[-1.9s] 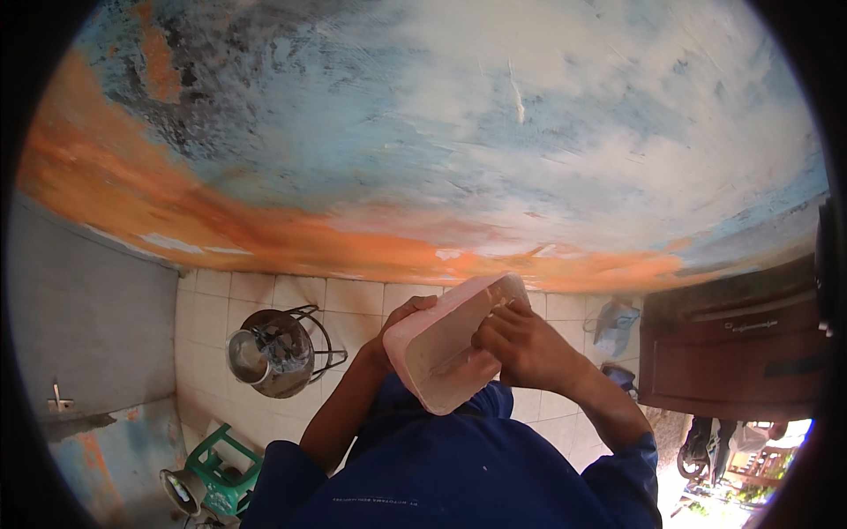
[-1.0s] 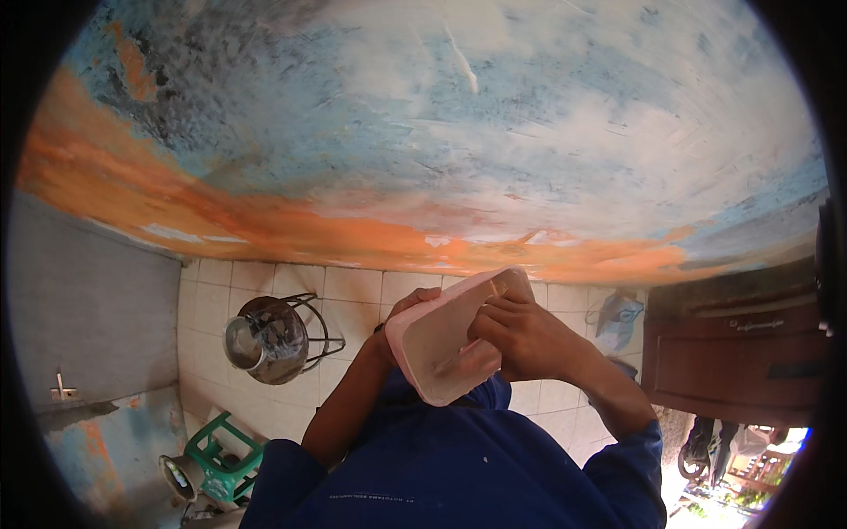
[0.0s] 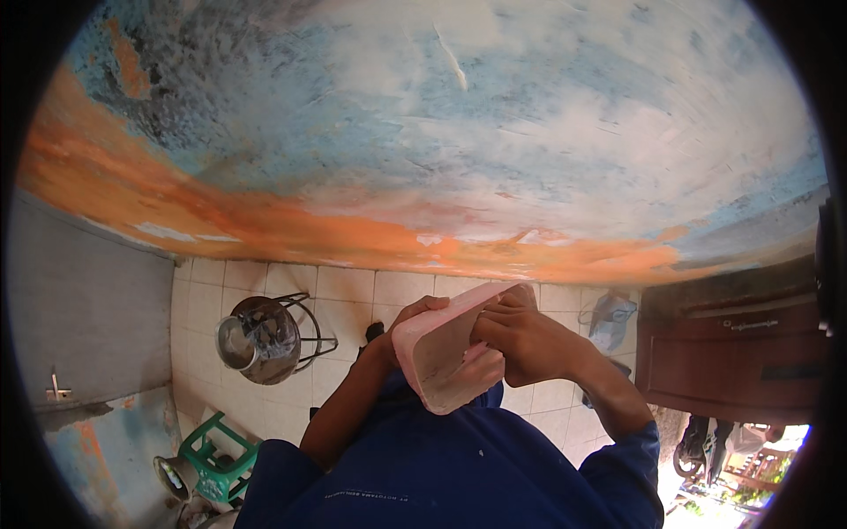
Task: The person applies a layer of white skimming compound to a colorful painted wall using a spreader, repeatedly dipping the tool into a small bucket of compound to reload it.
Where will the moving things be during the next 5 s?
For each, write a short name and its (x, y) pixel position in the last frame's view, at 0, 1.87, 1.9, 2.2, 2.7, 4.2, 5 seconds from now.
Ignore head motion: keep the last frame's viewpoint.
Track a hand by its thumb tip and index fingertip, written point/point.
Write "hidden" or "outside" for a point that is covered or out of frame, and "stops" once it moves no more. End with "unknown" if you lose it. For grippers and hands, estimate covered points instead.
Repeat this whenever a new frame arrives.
pink rectangular plastic tub: (459, 346) (359, 300) (355, 301) (324, 294) (318, 294) (300, 300) (302, 300)
red plastic putty spreader: (479, 360) (552, 257) (548, 255) (480, 235) (543, 249) (474, 235) (512, 264)
left hand: (444, 295)/(468, 312) (338, 303)/(374, 298) (333, 305)/(371, 299) (303, 301)/(347, 291) (297, 300)/(339, 288) (283, 310)/(320, 293) (284, 311)/(323, 292)
right hand: (495, 361)/(482, 346) (534, 267)/(544, 260) (528, 263)/(542, 257) (457, 242)/(485, 232) (519, 255)/(536, 250) (455, 256)/(476, 240) (502, 287)/(515, 271)

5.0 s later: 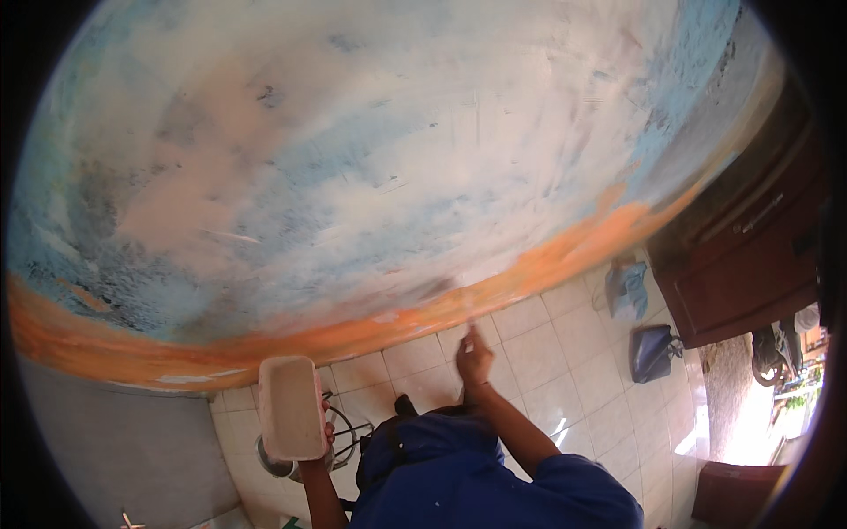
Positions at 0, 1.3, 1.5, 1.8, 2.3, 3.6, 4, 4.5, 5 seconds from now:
pink rectangular plastic tub: (292, 407) (288, 405) (289, 409) (292, 409) (285, 408) (271, 409) (272, 407) (258, 409) (260, 405)
red plastic putty spreader: (468, 309) (409, 306) (462, 311) (435, 290) (473, 281) (392, 303) (467, 300) (449, 323) (359, 325)
left hand: (281, 420)/(307, 396) (280, 416)/(303, 393) (280, 419)/(303, 395) (281, 418)/(304, 396) (274, 415)/(298, 392) (264, 418)/(286, 398) (265, 415)/(286, 395) (249, 415)/(273, 396) (251, 413)/(274, 395)
right hand: (467, 334)/(473, 314) (395, 326)/(408, 308) (454, 335)/(462, 316) (423, 308)/(433, 293) (451, 301)/(462, 286) (378, 322)/(393, 303) (453, 322)/(464, 306) (441, 342)/(451, 326) (362, 352)/(367, 333)

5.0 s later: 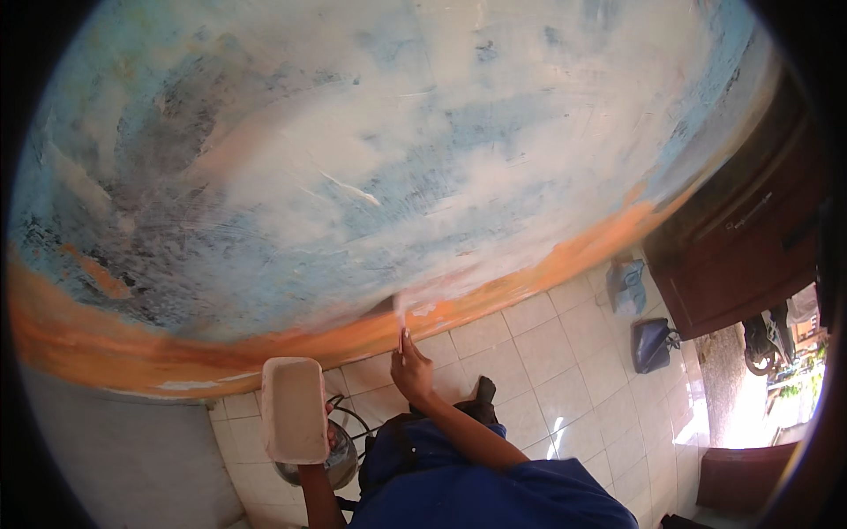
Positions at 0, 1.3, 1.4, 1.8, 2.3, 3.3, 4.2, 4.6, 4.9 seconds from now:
pink rectangular plastic tub: (295, 410) (291, 411) (290, 417) (285, 415) (284, 418) (283, 416) (281, 432) (271, 429) (273, 441)
red plastic putty spreader: (402, 317) (426, 325) (487, 311) (404, 307) (497, 272) (366, 344) (452, 323) (365, 324) (468, 315)
left hand: (285, 420)/(309, 399) (279, 422)/(306, 396) (278, 427)/(304, 400) (275, 423)/(301, 401) (273, 431)/(296, 406) (269, 427)/(294, 402) (268, 434)/(287, 409) stops
right hand: (407, 345)/(412, 325) (432, 355)/(437, 338) (475, 333)/(484, 318) (389, 332)/(398, 316) (475, 291)/(486, 279) (389, 362)/(393, 342) (447, 346)/(453, 331) (362, 350)/(370, 334) (454, 341)/(460, 330)

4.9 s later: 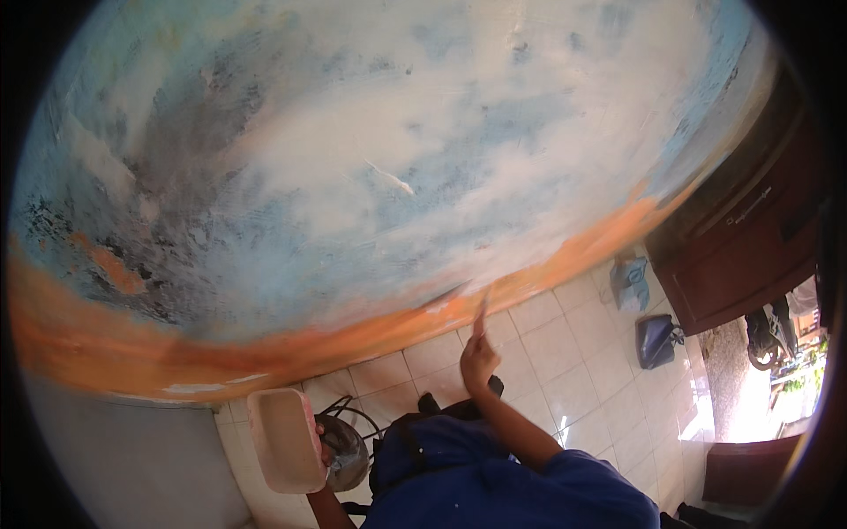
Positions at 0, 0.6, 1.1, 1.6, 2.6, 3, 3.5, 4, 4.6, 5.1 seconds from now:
pink rectangular plastic tub: (287, 440) (290, 432) (291, 437) (316, 426) (315, 432) (313, 424) (300, 443) (296, 438) (292, 437) (291, 442)
red plastic putty spreader: (482, 311) (435, 323) (395, 307) (459, 334) (518, 313) (444, 295) (514, 298) (468, 319) (364, 352) (438, 303)
left hand: (278, 435)/(299, 411) (276, 435)/(301, 410) (281, 441)/(307, 417) (297, 435)/(328, 413) (295, 441)/(325, 418) (292, 433)/(321, 411) (280, 443)/(300, 416) (287, 441)/(307, 418) (283, 437)/(303, 414) (282, 449)/(301, 427)
right hand: (469, 336)/(474, 326) (439, 360)/(443, 347) (380, 334)/(384, 319) (472, 347)/(470, 340) (522, 326)/(528, 325) (425, 312)/(438, 300) (498, 314)/(511, 304) (462, 344)/(470, 325) (387, 370)/(388, 352) (418, 331)/(429, 314)

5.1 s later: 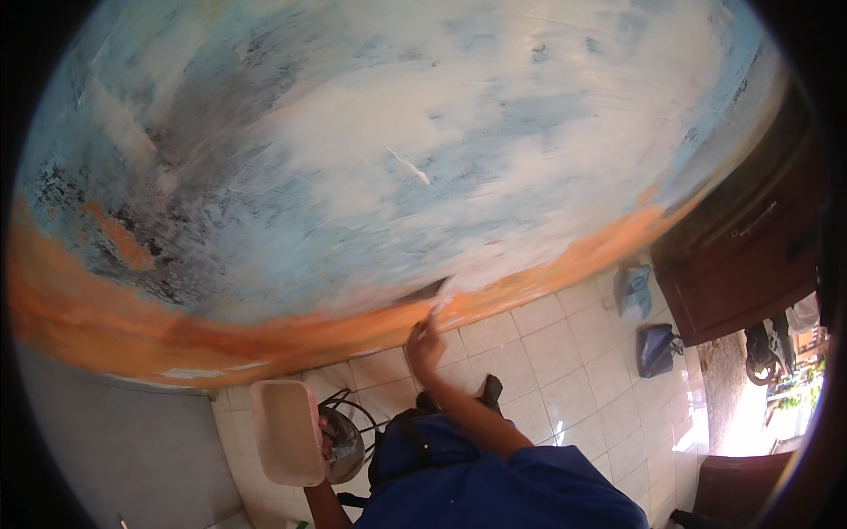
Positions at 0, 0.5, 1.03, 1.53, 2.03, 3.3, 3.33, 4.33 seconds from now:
pink rectangular plastic tub: (288, 432) (290, 434) (281, 440) (280, 435) (290, 440) (405, 395) (406, 395) (429, 409)
red plastic putty spreader: (441, 299) (511, 280) (478, 314) (385, 309) (442, 331) (427, 395) (426, 393) (436, 418)
left hand: (279, 439)/(300, 417) (278, 436)/(300, 414) (273, 442)/(295, 420) (272, 439)/(296, 416) (280, 443)/(302, 422) (375, 368)/(407, 367) (374, 367)/(408, 366) (400, 374)/(431, 376)
right hand: (420, 326)/(431, 310) (492, 300)/(499, 291) (472, 333)/(477, 321) (361, 325)/(362, 331) (447, 331)/(443, 333) (469, 383)/(448, 369) (466, 385)/(443, 372) (462, 407)/(444, 401)

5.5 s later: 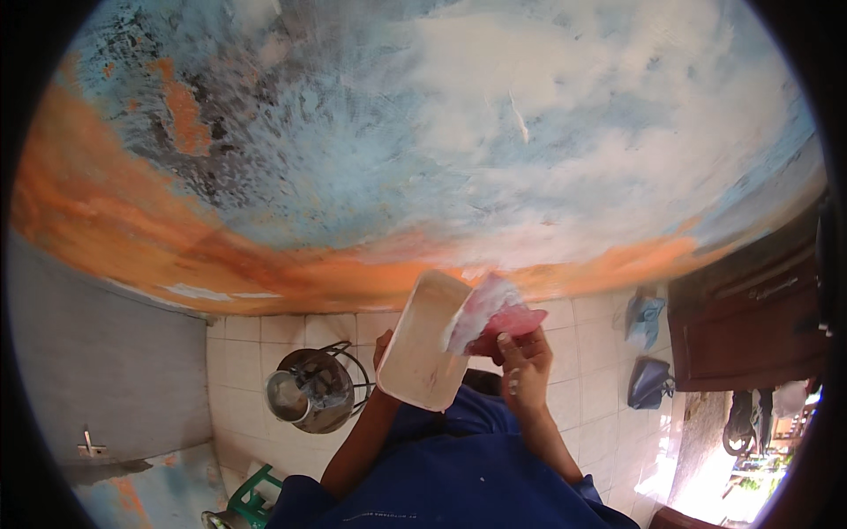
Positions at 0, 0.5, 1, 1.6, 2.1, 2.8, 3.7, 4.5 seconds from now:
pink rectangular plastic tub: (427, 341) (429, 356) (419, 358) (378, 348) (317, 350) (282, 354) (279, 363) (271, 364)
red plastic putty spreader: (492, 316) (487, 336) (476, 339) (460, 348) (483, 304) (398, 285) (471, 288) (399, 258)
left hand: (389, 334)/(421, 322) (389, 354)/(421, 337) (375, 348)/(411, 335) (361, 349)/(379, 338) (302, 352)/(339, 349) (267, 361)/(300, 348) (264, 372)/(296, 355) (259, 369)/(286, 354)
right hand: (503, 336)/(507, 318) (504, 350)/(492, 332) (492, 359)/(493, 337) (461, 361)/(458, 347) (473, 309)/(474, 304) (380, 311)/(401, 293) (451, 301)/(475, 291) (370, 270)/(401, 257)

